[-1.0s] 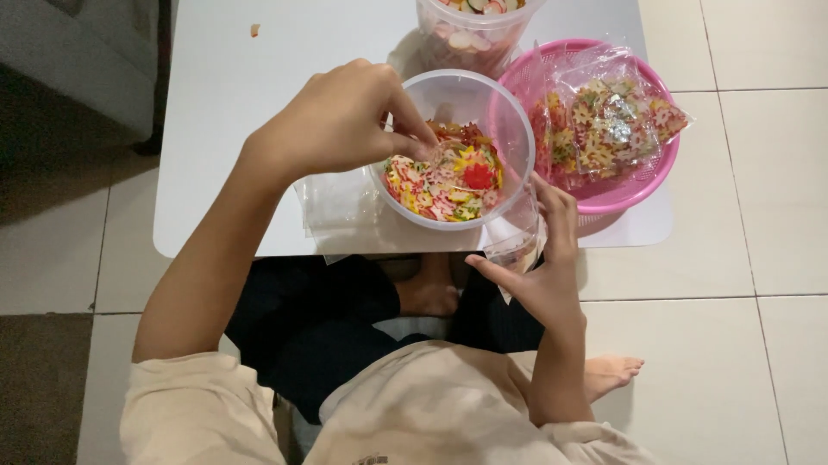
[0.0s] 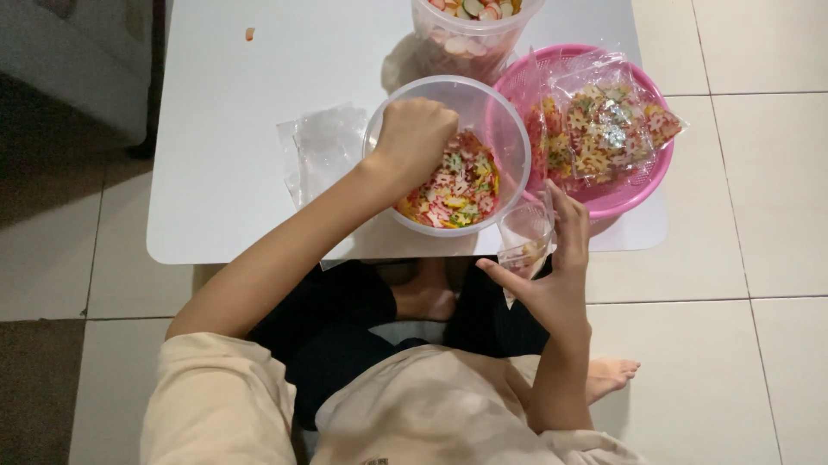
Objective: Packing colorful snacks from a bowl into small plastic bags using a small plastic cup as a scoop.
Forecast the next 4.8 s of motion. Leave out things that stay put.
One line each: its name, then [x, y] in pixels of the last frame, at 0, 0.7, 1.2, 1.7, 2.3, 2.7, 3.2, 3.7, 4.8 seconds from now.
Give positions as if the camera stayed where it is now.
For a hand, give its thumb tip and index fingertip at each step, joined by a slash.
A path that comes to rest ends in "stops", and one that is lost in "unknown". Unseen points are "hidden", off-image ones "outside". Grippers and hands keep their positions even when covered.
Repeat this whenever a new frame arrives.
small clear plastic scoop cup: [452, 145] [456, 175] [455, 163] [461, 150] [449, 152] [458, 190] [460, 170] [438, 144] [443, 172]
left hand: [438, 135]/[439, 140] [438, 172]/[445, 163] [418, 163]/[430, 151] [425, 147]/[431, 147] [431, 170]/[435, 165] [436, 185]/[448, 178] [426, 171]/[438, 155] [411, 141]/[410, 139] [413, 172]/[425, 160]
right hand: [475, 263]/[546, 183] [471, 262]/[541, 181] [468, 262]/[527, 181] [468, 262]/[530, 181] [471, 263]/[541, 183] stops

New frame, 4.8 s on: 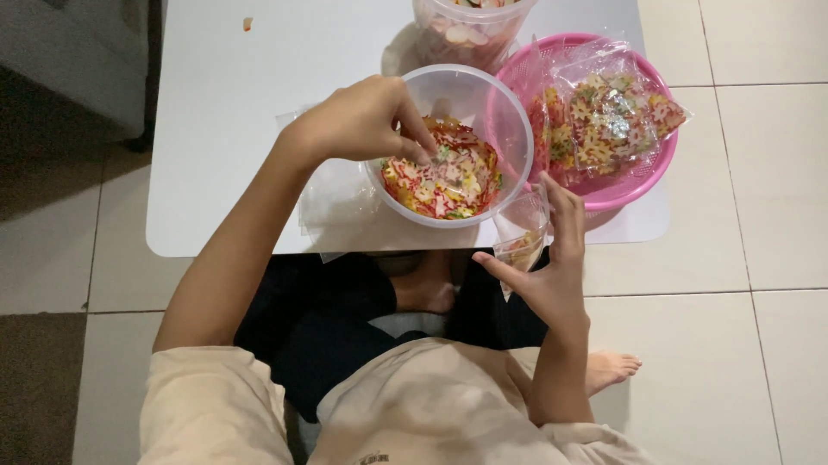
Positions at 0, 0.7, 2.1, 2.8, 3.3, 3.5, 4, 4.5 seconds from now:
small clear plastic scoop cup: [446, 165] [439, 134] [475, 183] [453, 149] [448, 169] [451, 160] [473, 170] [446, 148]
left hand: [416, 165]/[428, 153] [410, 123]/[425, 114] [448, 176]/[475, 163] [440, 167]/[443, 166] [428, 166]/[437, 157] [414, 159]/[425, 143] [447, 167]/[455, 165] [425, 167]/[430, 164]

